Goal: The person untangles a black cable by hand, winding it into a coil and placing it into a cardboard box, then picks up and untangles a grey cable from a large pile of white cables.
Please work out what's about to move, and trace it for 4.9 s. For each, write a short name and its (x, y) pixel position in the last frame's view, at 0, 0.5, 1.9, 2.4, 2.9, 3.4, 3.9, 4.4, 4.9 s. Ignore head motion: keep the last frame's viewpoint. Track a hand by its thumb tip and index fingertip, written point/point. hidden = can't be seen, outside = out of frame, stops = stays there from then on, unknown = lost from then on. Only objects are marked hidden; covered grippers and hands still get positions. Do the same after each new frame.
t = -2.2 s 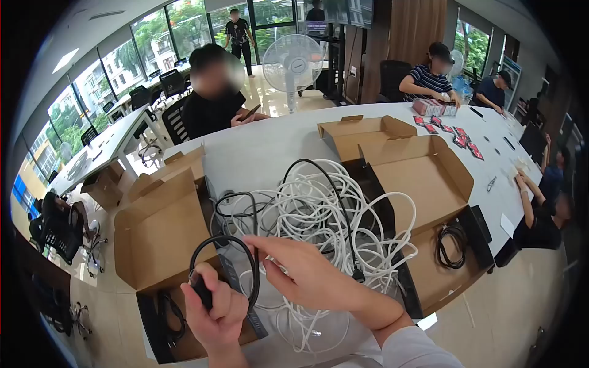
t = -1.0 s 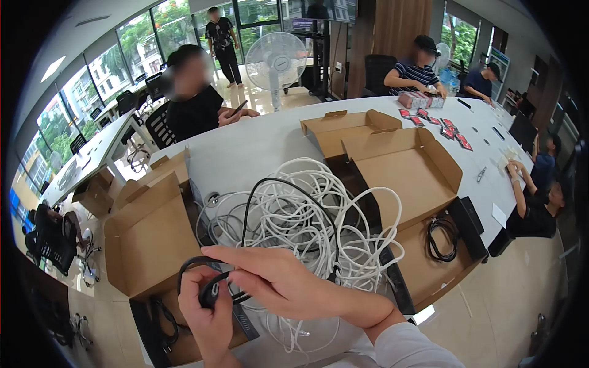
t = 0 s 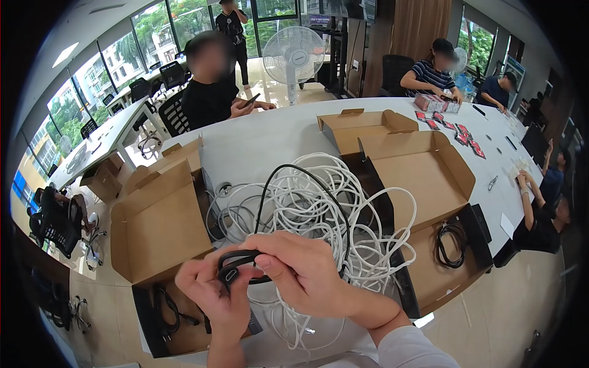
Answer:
black HDMI cable: (245, 258) (242, 265) (225, 271) (222, 282) (227, 282) (239, 266) (230, 279) (226, 293) (253, 282)
left hand: (250, 271)/(222, 255) (229, 306)/(242, 290) (190, 292)/(239, 277) (221, 288)/(219, 266) (186, 284)/(217, 255) (216, 290)/(226, 251) (205, 291)/(202, 271) (202, 308)/(203, 277) (232, 330)/(260, 272)
right hand: (259, 259)/(249, 243) (263, 253)/(239, 256) (255, 261)/(224, 255) (247, 286)/(221, 264) (242, 292)/(216, 265) (256, 260)/(248, 247) (252, 288)/(236, 272) (245, 294)/(231, 283) (273, 268)/(251, 262)

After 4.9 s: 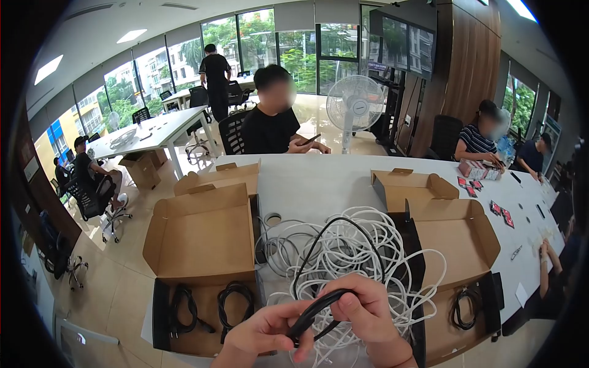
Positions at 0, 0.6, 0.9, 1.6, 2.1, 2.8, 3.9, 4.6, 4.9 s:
black HDMI cable: (318, 307) (320, 303) (241, 281) (299, 283) (300, 292) (304, 299) (202, 278) (240, 290) (262, 296)
left hand: (287, 344)/(320, 301) (283, 333)/(302, 327) (190, 306)/(204, 307) (244, 289)/(263, 293) (278, 291)/(302, 298) (283, 313)/(303, 321) (142, 293)/(159, 298) (163, 285)/(178, 301) (188, 281)/(212, 310)
right hand: (342, 299)/(323, 292) (335, 302)/(327, 285) (286, 351)/(286, 345) (344, 252)/(323, 239) (325, 274)/(308, 260) (322, 284)/(305, 273) (301, 367)/(265, 312) (329, 301)/(314, 335) (312, 290)/(321, 315)

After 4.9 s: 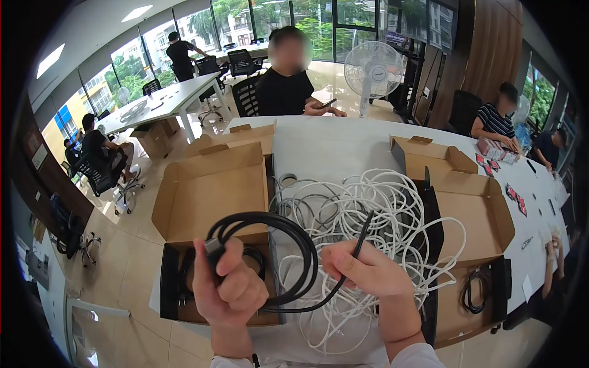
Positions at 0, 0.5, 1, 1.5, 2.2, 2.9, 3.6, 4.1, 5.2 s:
black HDMI cable: (276, 256) (313, 257) (326, 258) (321, 264) (319, 287) (321, 292) (307, 308) (308, 286) (327, 284)
left hand: (193, 239)/(217, 271) (249, 238)/(273, 275) (273, 248)/(304, 277) (315, 260)/(312, 232) (298, 266)/(322, 247) (325, 271)/(314, 266) (299, 267)/(283, 287) (308, 265)/(289, 249) (318, 315)/(324, 303)
right hand: (333, 250)/(339, 281) (347, 240)/(344, 221) (348, 263)/(329, 252) (327, 280)/(322, 279) (318, 308)/(318, 301) (334, 319)/(331, 306) (329, 332)/(325, 305) (334, 302)/(327, 283) (363, 287)/(342, 282)

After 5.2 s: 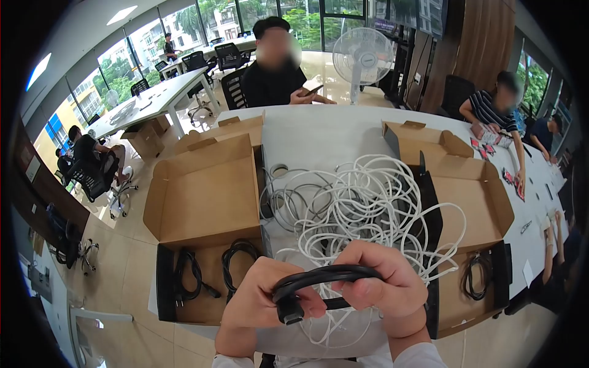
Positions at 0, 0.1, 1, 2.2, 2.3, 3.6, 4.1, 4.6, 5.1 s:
black HDMI cable: (320, 281) (319, 277) (286, 266) (254, 240) (255, 241) (283, 233) (301, 239) (238, 227) (224, 234)
left hand: (314, 314)/(319, 301) (310, 317)/(315, 302) (263, 329)/(282, 325) (251, 291)/(250, 284) (247, 290)/(246, 282) (290, 264)/(307, 246) (291, 263)/(298, 257) (230, 240)/(234, 248) (225, 254)/(229, 259)
right hand: (360, 285)/(336, 278) (356, 279)/(333, 276) (320, 242)/(301, 256) (305, 258)/(315, 221) (297, 272)/(302, 240) (315, 258)/(316, 246) (344, 261)/(341, 255) (296, 311)/(297, 303) (285, 304)/(282, 295)

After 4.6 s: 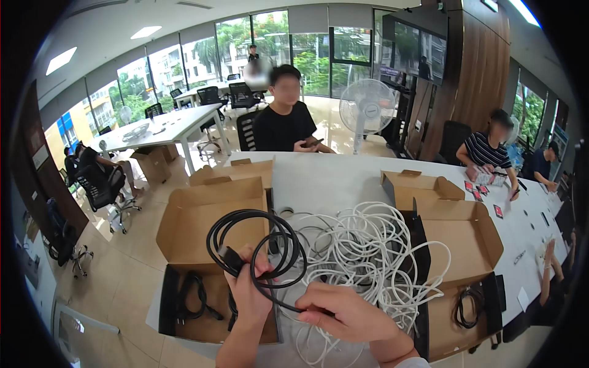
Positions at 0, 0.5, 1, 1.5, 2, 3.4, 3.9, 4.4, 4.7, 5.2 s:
black HDMI cable: (262, 250) (250, 255) (285, 243) (315, 254) (327, 260) (330, 268) (328, 268) (331, 275) (331, 275) (324, 260)
left hand: (252, 262)/(256, 267) (248, 270)/(253, 274) (281, 274)/(276, 272) (282, 268)/(274, 267) (297, 285)/(294, 286) (314, 292)/(298, 309) (308, 290)/(290, 303) (305, 284)/(296, 299) (307, 273)/(314, 279) (297, 268)/(302, 265)
right hand: (304, 315)/(304, 311) (294, 313)/(292, 306) (387, 245)/(367, 258) (445, 221)/(440, 221) (453, 222)/(447, 209) (350, 241)/(346, 242) (346, 245)/(339, 250) (344, 267)/(332, 273) (338, 270)/(322, 274) (329, 255)/(312, 252)

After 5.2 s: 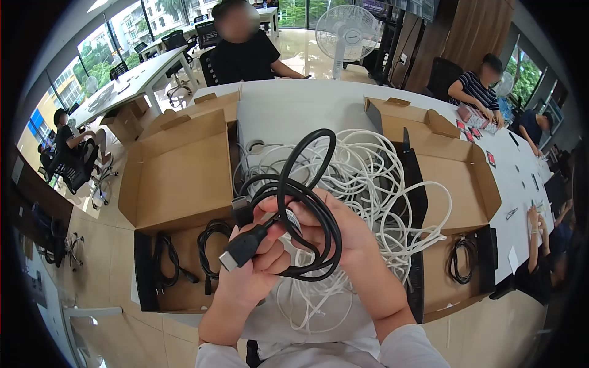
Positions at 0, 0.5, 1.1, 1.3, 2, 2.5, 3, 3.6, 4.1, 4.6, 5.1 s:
black HDMI cable: (293, 212) (284, 209) (276, 214) (274, 214) (271, 216) (257, 208) (262, 213) (246, 227) (257, 232) (247, 215) (232, 213)
left hand: (256, 224)/(264, 220) (255, 235)/(267, 207) (257, 233)/(258, 206) (260, 227)/(262, 208) (290, 247)/(271, 224) (235, 252)/(244, 219) (274, 244)/(253, 218) (147, 241)/(225, 232) (176, 204)/(222, 253) (166, 209)/(214, 252) (162, 212)/(213, 247)
right hand: (297, 206)/(272, 202) (304, 199)/(283, 200) (294, 205)/(271, 204) (295, 203)/(268, 186) (295, 224)/(332, 142) (295, 232)/(303, 145) (298, 219)/(351, 138) (292, 237)/(280, 200) (299, 263)/(283, 270) (289, 231)/(295, 178) (265, 235)/(254, 229)

